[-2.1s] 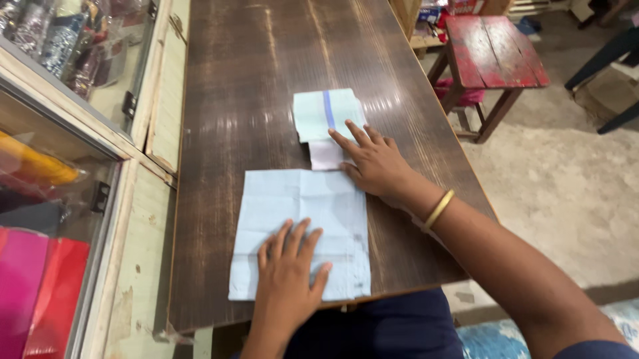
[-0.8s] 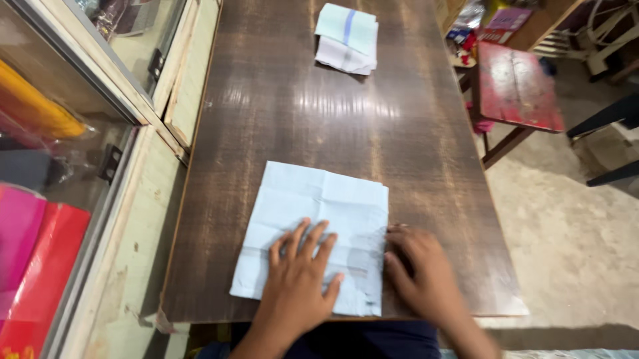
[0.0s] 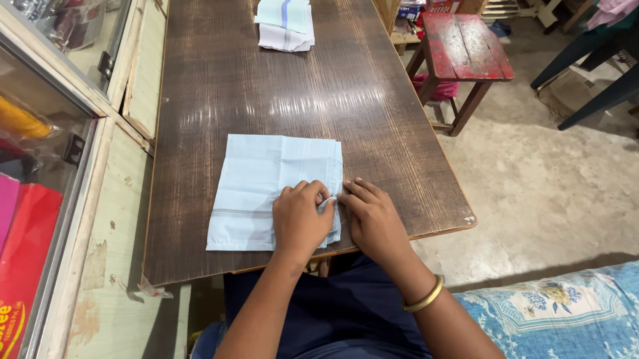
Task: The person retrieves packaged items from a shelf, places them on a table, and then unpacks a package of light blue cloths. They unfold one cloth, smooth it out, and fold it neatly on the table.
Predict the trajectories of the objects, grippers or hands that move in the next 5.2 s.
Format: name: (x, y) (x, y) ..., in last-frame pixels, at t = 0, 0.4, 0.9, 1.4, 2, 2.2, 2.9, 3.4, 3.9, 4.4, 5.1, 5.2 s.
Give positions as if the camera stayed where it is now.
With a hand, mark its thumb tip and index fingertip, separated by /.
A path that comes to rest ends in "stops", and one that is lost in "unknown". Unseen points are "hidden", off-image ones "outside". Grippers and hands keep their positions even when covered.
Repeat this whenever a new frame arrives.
light blue cloth: (278, 192) (278, 181) (290, 157) (286, 155) (309, 165) (304, 159) (297, 164) (288, 163) (300, 163) (296, 159) stops
left hand: (331, 201)/(325, 200) (213, 160)/(213, 158) (187, 195)/(186, 183) (276, 225)/(272, 214) (225, 175)/(208, 155) (216, 158)/(218, 129) (250, 140)/(222, 109) (240, 143)/(207, 111) (241, 146)/(209, 114) (267, 116)/(243, 85) (219, 107)/(181, 81) (220, 108)/(182, 80)
right hand: (352, 206)/(341, 194) (358, 200)/(358, 187) (396, 169)/(403, 148) (326, 188)/(330, 181) (420, 139)/(421, 149) (411, 144)/(421, 127) (329, 120)/(336, 89) (281, 135)/(277, 102) (348, 103)/(361, 75) (346, 101)/(358, 72) (310, 108)/(315, 60) (273, 118)/(267, 76)

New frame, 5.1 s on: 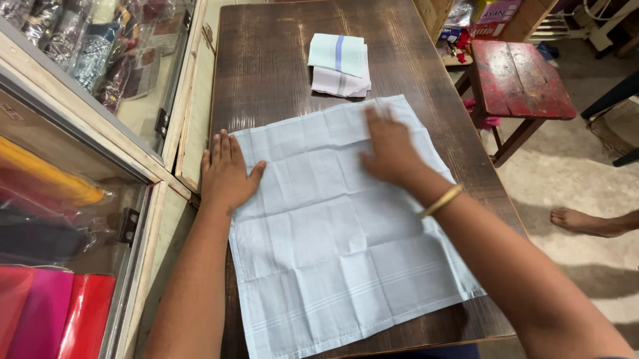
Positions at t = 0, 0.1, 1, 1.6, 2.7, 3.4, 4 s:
light blue cloth: (344, 214) (343, 215) (349, 209) (338, 210) (345, 201) stops
left hand: (268, 156)/(230, 125) (269, 157)/(231, 125) (266, 154)/(228, 123) (294, 171)/(307, 148) (282, 178)/(264, 143) (301, 236)/(282, 201) (283, 231)/(262, 197)
right hand: (361, 155)/(370, 106) (322, 165)/(318, 121) (385, 124)/(397, 95) (311, 178)/(309, 145) (397, 155)/(410, 124) (392, 224)/(399, 183) (430, 218)/(439, 181)

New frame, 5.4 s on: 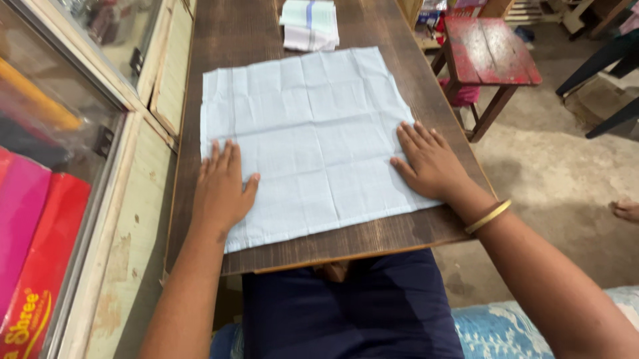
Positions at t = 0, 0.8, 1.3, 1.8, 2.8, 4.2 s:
left hand: (255, 174)/(233, 144) (312, 163)/(309, 146) (255, 169)/(248, 155) (206, 177)/(205, 161) (309, 103)/(308, 96) (212, 112)/(198, 91)
right hand: (394, 160)/(401, 128) (331, 164)/(317, 149) (411, 146)/(395, 134) (443, 141)/(423, 130) (334, 101)/(318, 102) (423, 83)/(410, 84)

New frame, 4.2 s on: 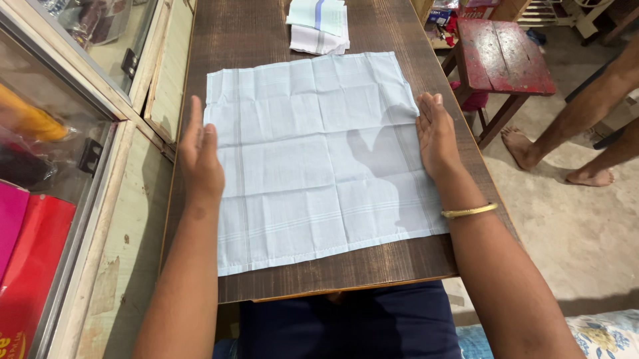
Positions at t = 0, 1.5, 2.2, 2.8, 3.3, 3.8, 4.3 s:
light blue cloth: (327, 155) (330, 166) (333, 177) stops
left hand: (211, 122)/(197, 96) (243, 178)/(223, 151) (334, 81)/(329, 76) (236, 83)/(231, 76) (252, 105)/(235, 80) (303, 142)/(294, 114) (255, 124)/(229, 101)
right hand: (440, 95)/(424, 93) (453, 132)/(437, 121) (349, 76)/(324, 75) (422, 73)/(400, 76) (399, 85)/(401, 74) (329, 139)/(338, 111) (364, 118)/(387, 93)

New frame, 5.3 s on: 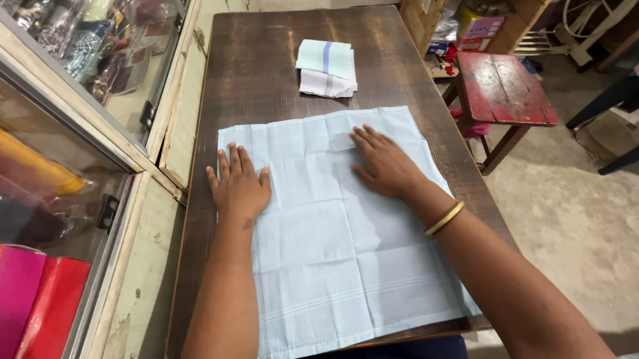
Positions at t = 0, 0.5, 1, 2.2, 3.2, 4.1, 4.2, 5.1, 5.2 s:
left hand: (266, 167)/(237, 144) (264, 171)/(235, 148) (265, 169)/(237, 146) (373, 180)/(379, 149) (400, 143)/(405, 119) (445, 247)/(432, 203) (433, 265)/(416, 219) (268, 266)/(238, 230) (270, 265)/(239, 229)
right hand: (354, 166)/(354, 130) (356, 141)/(362, 112) (356, 136)/(366, 101) (382, 173)/(391, 139) (402, 233)/(415, 188) (421, 259)/(425, 215) (421, 263)/(427, 214) (406, 258)/(408, 204) (378, 272)/(367, 224)

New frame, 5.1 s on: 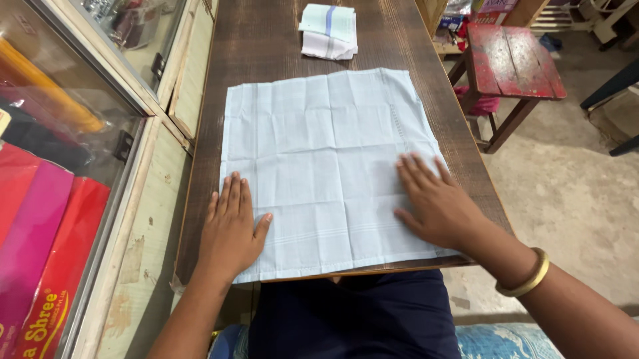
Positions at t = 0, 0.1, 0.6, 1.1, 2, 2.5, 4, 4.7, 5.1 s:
left hand: (267, 213)/(241, 180) (269, 212)/(242, 179) (273, 215)/(239, 177) (274, 218)/(241, 184) (260, 124)/(248, 103) (259, 120)/(238, 93) (328, 169)/(300, 131) (334, 176)/(301, 133) (308, 168)/(311, 146)
right hand: (395, 209)/(399, 159) (366, 218)/(359, 175) (265, 199)/(249, 168) (259, 142)/(256, 112) (262, 142)/(258, 112) (266, 137)/(268, 105) (358, 105)/(370, 76) (306, 137)/(313, 105) (308, 137)/(309, 106)

